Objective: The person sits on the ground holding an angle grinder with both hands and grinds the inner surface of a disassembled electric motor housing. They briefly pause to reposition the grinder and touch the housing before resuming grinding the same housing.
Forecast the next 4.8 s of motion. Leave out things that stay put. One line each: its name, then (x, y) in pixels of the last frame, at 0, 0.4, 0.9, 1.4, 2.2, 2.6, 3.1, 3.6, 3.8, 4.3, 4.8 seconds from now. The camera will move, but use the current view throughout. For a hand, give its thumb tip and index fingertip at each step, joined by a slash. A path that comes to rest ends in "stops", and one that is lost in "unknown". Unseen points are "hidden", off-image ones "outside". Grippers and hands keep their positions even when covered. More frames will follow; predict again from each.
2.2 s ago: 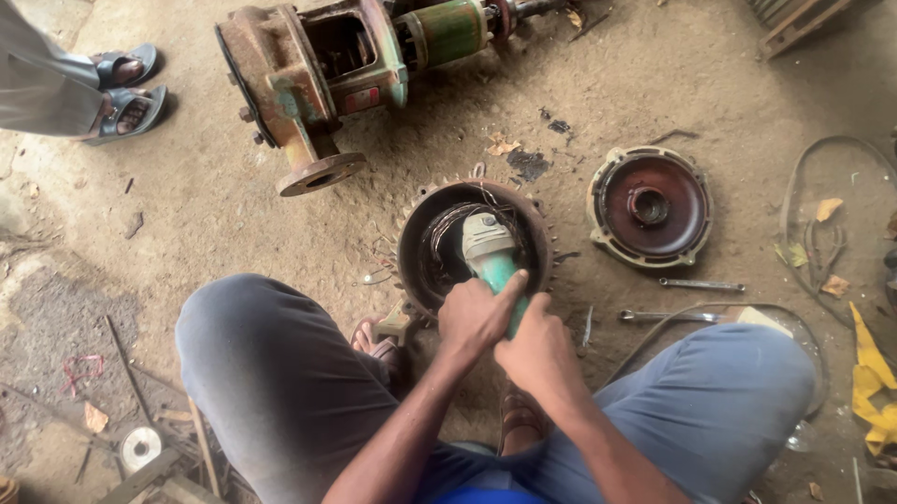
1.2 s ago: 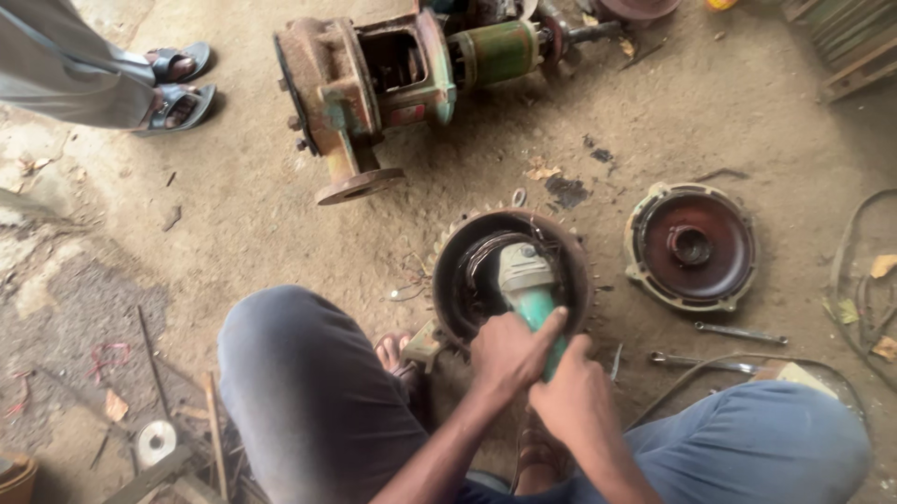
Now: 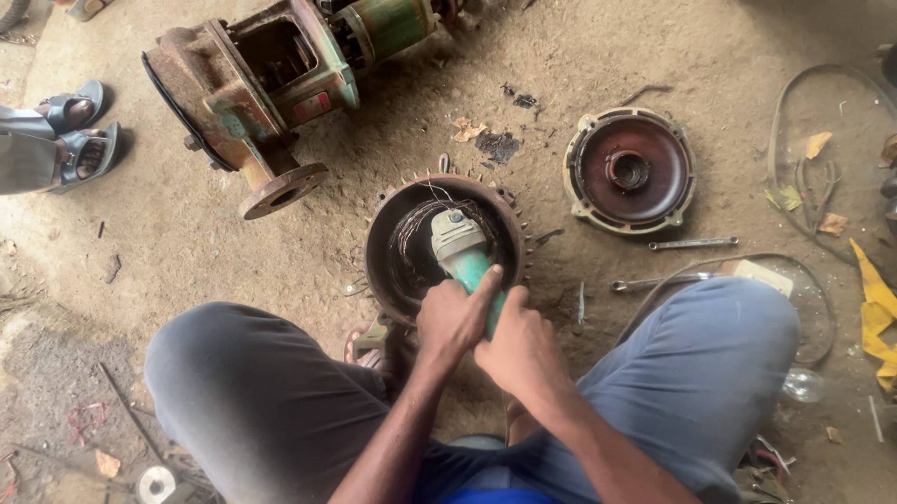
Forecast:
right hand: (488, 340)/(515, 306) (485, 342)/(517, 306) (484, 339)/(517, 308) (484, 339)/(517, 306) (482, 339)/(516, 309) (482, 341)/(514, 310) (480, 336)/(511, 306) (479, 340)/(512, 310) (480, 343)/(514, 312) (491, 339)/(520, 307) (514, 324)/(543, 292)

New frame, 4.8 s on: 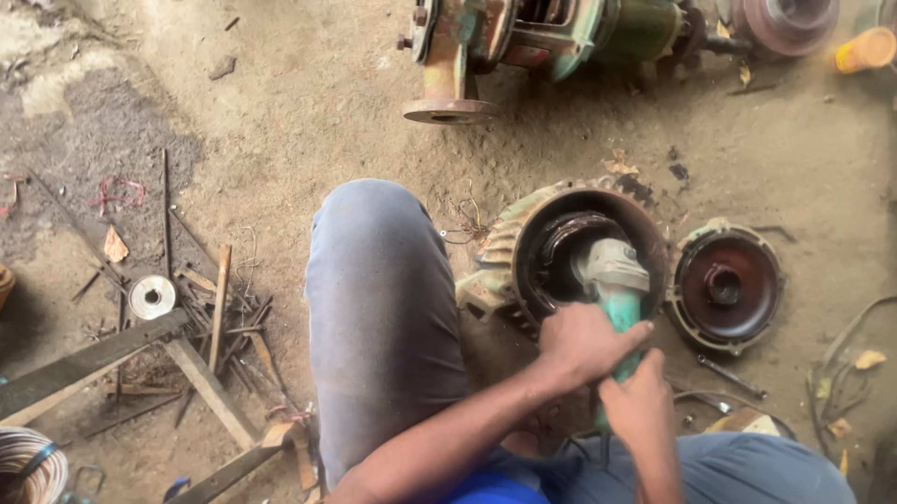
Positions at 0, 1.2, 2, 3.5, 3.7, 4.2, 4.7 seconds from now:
green angle grinder: (619, 311) (718, 427) (701, 447) (672, 421) (669, 414) (659, 406) (672, 424)
left hand: (649, 328)/(596, 339) (744, 481)/(683, 443) (743, 493)/(673, 453) (704, 463)/(650, 422) (711, 451)/(657, 411) (702, 444)/(651, 404) (696, 463)/(665, 419)
right hand: (604, 373)/(641, 362) (707, 479)/(675, 452) (636, 493)/(637, 459) (610, 462)/(628, 427) (615, 458)/(632, 422) (608, 453)/(627, 418) (620, 461)/(630, 428)

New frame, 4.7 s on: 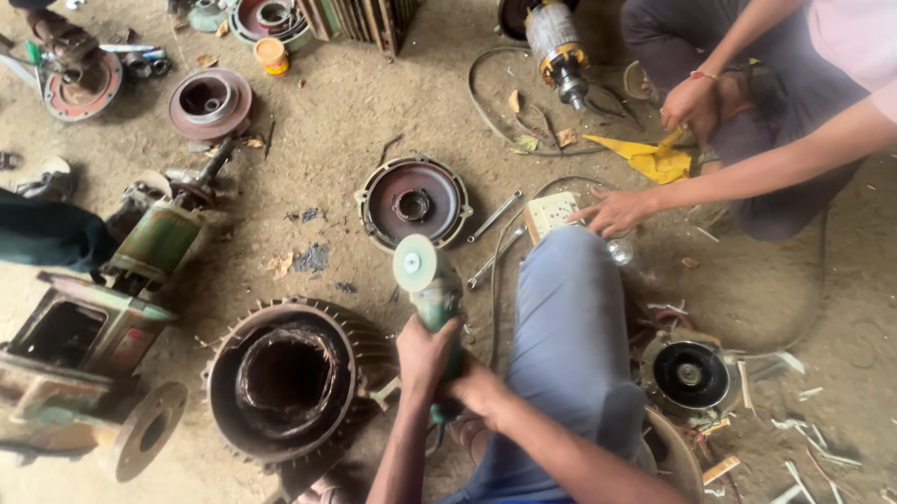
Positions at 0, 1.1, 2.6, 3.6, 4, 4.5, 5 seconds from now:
green angle grinder: (437, 316) (443, 290) stops
left hand: (457, 317)/(431, 321) (453, 284)/(426, 273) (368, 455)/(363, 435) outside outside/(347, 494) (295, 478)/(296, 472) (184, 448)/(146, 452)
right hand: (432, 388)/(429, 356) (440, 391)/(435, 371) (328, 432)/(318, 373) outside/(275, 503) outside (303, 403)/(278, 334) (250, 353)/(287, 323)

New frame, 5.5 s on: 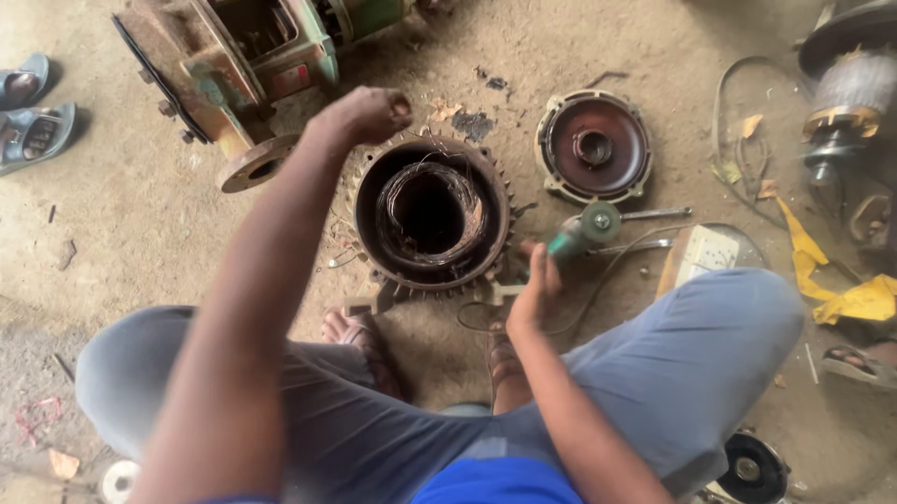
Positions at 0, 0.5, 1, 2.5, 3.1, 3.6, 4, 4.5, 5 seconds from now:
green angle grinder: (569, 242) (569, 242) (569, 242) (562, 248) (630, 238) (601, 245) (606, 257) (597, 262) (589, 251)
finned motor housing with copper windings: (432, 214) (425, 193) (440, 189) (400, 217) stops
left hand: (419, 118)/(414, 113) (431, 85)/(431, 112) (394, 87)/(399, 113) (515, 281)/(499, 272) (550, 246)/(533, 234) (645, 278)/(627, 261) (641, 300)/(610, 256) (626, 298)/(619, 267) (599, 293)/(599, 271)
right hand: (548, 226)/(525, 220) (534, 196)/(530, 187) (578, 129)/(572, 127) (537, 229)/(558, 250) (609, 226)/(624, 247) (579, 288)/(612, 268) (561, 297)/(595, 275) (558, 301)/(574, 275) (552, 306)/(561, 274)

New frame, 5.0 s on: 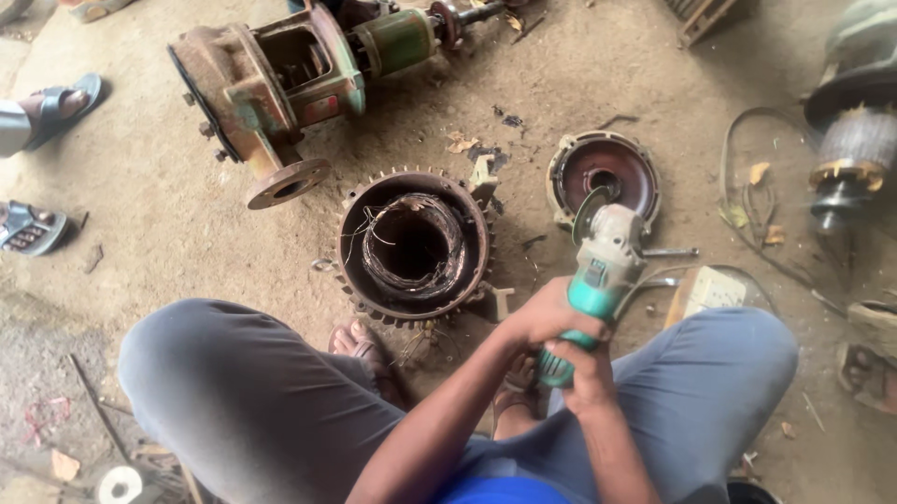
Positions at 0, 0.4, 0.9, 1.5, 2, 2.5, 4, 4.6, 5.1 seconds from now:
green angle grinder: (594, 290) (580, 287) (577, 293) (563, 284) (575, 285) (572, 287) (590, 299) (481, 272) (452, 254)
left hand: (602, 333)/(603, 311) (596, 323)/(585, 300) (594, 321)/(583, 299) (583, 318)/(573, 310) (598, 317)/(585, 303) (593, 316)/(581, 301) (585, 265)/(602, 292) (469, 259)/(484, 271) (449, 240)/(460, 279)
right hand: (556, 343)/(566, 312) (553, 339)/(566, 309) (547, 332)/(548, 312) (543, 328)/(549, 307) (549, 328)/(546, 317) (548, 330)/(542, 322) (560, 335)/(563, 327) (494, 327)/(510, 307) (470, 287)/(487, 277)

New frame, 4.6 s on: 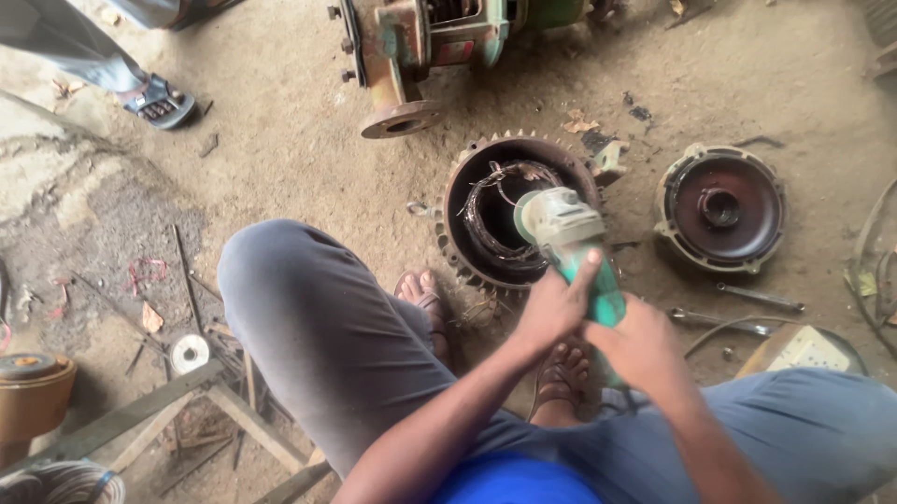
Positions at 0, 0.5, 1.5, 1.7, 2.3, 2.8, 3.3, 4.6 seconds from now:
green angle grinder: (583, 267) (554, 240) (534, 234) stops
left hand: (583, 251)/(583, 267) (561, 225)/(552, 267) (555, 226)/(549, 261) (555, 230)/(548, 265) (556, 229)/(549, 264) (555, 229)/(549, 261) (555, 228)/(546, 264) (554, 230)/(541, 269)
right hand: (583, 328)/(603, 313) (567, 280)/(584, 274) (557, 278)/(590, 253) (557, 277)/(586, 252) (553, 277)/(582, 251) stops

